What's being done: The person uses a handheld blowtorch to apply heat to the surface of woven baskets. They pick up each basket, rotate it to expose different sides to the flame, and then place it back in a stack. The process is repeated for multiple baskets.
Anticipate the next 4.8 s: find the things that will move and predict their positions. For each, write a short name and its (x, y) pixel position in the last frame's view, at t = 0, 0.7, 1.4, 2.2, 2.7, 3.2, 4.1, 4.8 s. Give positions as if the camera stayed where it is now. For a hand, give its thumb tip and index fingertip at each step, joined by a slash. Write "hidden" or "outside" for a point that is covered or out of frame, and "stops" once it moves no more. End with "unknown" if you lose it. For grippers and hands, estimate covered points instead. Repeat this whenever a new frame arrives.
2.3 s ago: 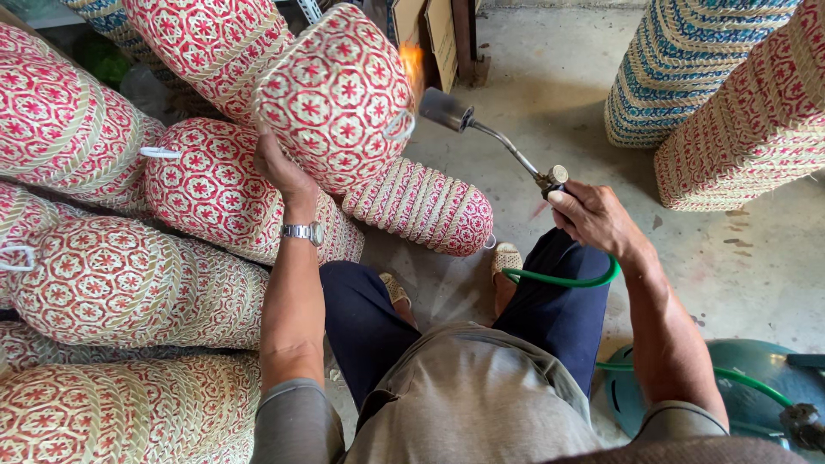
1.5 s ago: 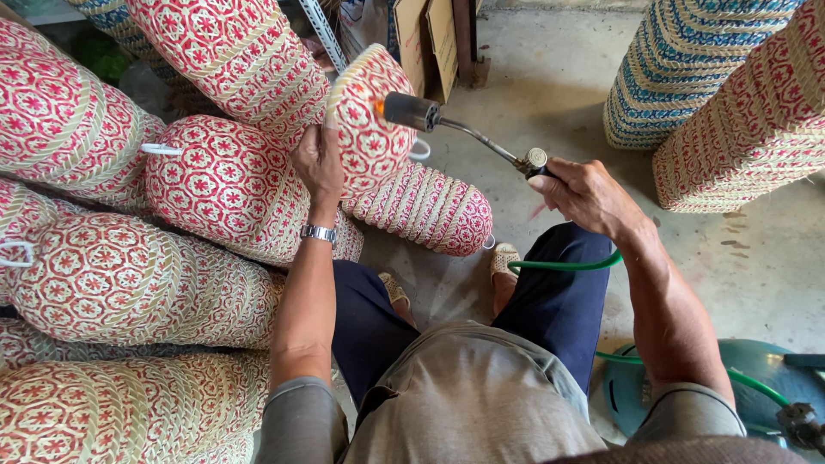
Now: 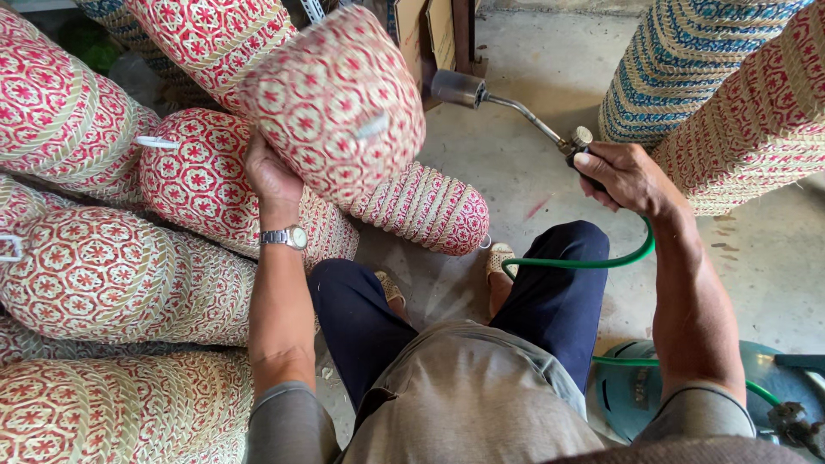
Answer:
gas blowtorch: (526, 113) (481, 158) (499, 143) (524, 119) (518, 96) (481, 98) (516, 103) (426, 192)
red patterned woven basket: (335, 106) (353, 104) (381, 123) (367, 126) (377, 109) (392, 118) (454, 213) (415, 179)
left hand: (250, 126)/(266, 100) (314, 120)/(328, 118) (358, 145)/(373, 145) (381, 163)/(383, 163) (413, 180)/(413, 172) (425, 188)/(429, 177) (384, 191)/(374, 180) (381, 220)/(374, 203)
right hand: (578, 156)/(588, 187) (536, 201)/(540, 212) (557, 184)/(575, 201) (582, 171)/(595, 189) (555, 148)/(567, 157) (513, 155)/(524, 164) (510, 168)/(528, 170) (471, 221)/(476, 214)

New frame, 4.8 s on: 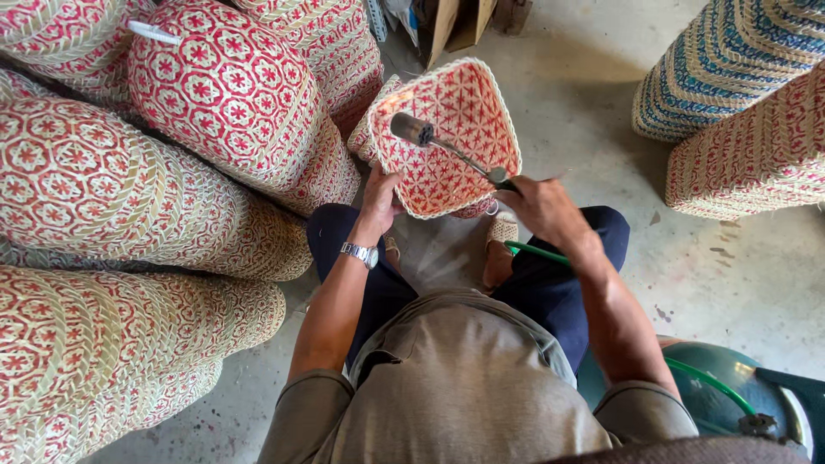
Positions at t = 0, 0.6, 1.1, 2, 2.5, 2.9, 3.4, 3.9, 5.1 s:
gas blowtorch: (459, 155) (449, 171) (482, 135) (500, 138) (475, 131) (529, 154) (512, 127) (487, 131) (482, 154)
red patterned woven basket: (445, 137) (389, 98) (389, 90) (391, 87) (423, 108) (399, 85) (439, 117) (463, 123) (452, 107)
left hand: (400, 175)/(395, 154) (373, 166)/(352, 143) (373, 159)/(346, 134) (386, 163)/(357, 145) (408, 171)/(383, 154) (379, 146)/(357, 134) (393, 146)/(385, 139) (412, 141)/(411, 134) (403, 131)/(392, 118)
right hand: (500, 196)/(507, 189) (485, 206)/(497, 203) (510, 189)/(525, 189) (525, 196)/(537, 194) (500, 178)/(516, 182) (553, 213)/(560, 223) (530, 178)/(543, 184) (511, 184)/(524, 184) (516, 198)/(526, 201)

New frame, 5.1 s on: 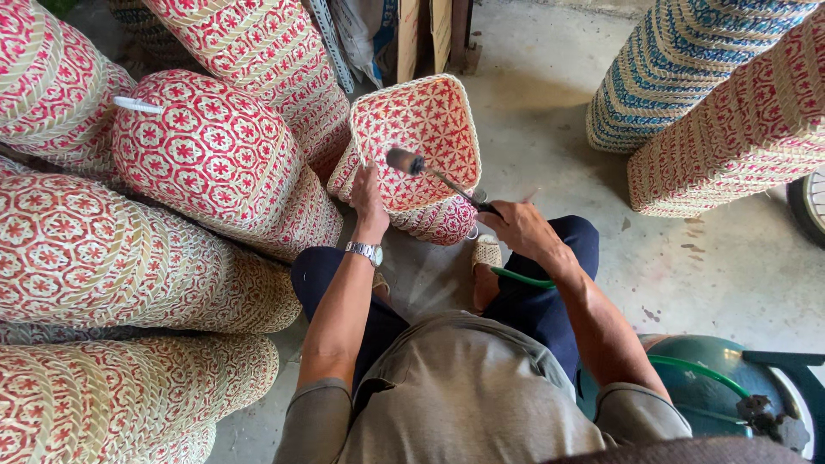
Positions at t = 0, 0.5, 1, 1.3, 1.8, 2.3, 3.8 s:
gas blowtorch: (446, 180) (541, 119) (563, 116) (558, 109) (542, 98) (541, 100) (567, 124)
red patterned woven basket: (415, 142) (415, 152) (404, 167) (414, 140) (441, 155) (432, 155) (254, 92)
left hand: (372, 168)/(361, 158) (394, 199)/(383, 184) (377, 203)/(364, 193) (386, 195)/(376, 189) (406, 202)/(381, 181) (438, 238)/(439, 222) (271, 148)/(246, 128)
right hand: (483, 216)/(494, 218) (538, 179)/(542, 196) (552, 176)/(549, 190) (540, 172)/(544, 185) (515, 160)/(530, 168) (516, 162)/(527, 169) (570, 186)/(562, 211)

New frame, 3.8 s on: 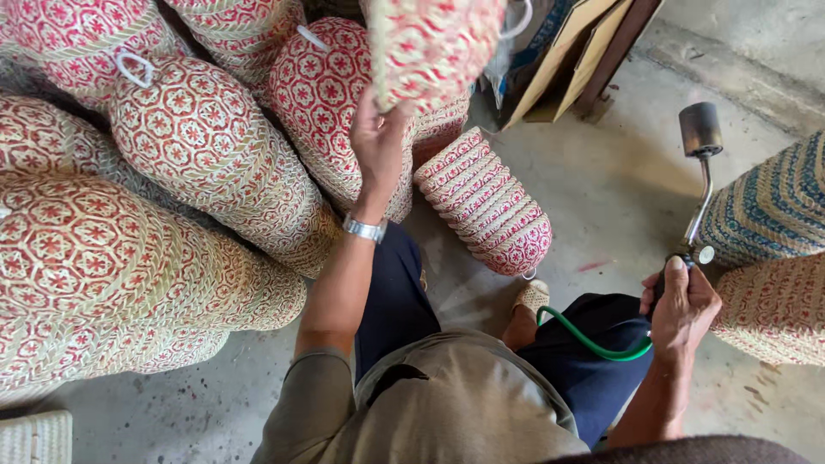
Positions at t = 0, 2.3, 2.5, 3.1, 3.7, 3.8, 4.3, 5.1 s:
gas blowtorch: (705, 196) (619, 186) (622, 181) (631, 163) (602, 155) (595, 157) (601, 176) (635, 191)
red patterned woven basket: (432, 49) hidden (338, 79) (318, 87) stops
red patterned woven basket: (449, 153) (449, 153) (449, 153) (449, 153) (465, 163) (473, 171) (486, 164) (490, 108)
short stack of nested red baskets: (487, 206) (487, 206) (487, 206) (487, 206) (563, 146) (570, 164) (541, 232) (476, 257)
right hand: (679, 258)/(656, 279) (612, 244)/(599, 257) (614, 239)/(602, 252) (602, 211)/(603, 220) (576, 206)/(584, 216) (566, 207)/(579, 222) (570, 219)/(580, 234) (651, 270)/(662, 275)

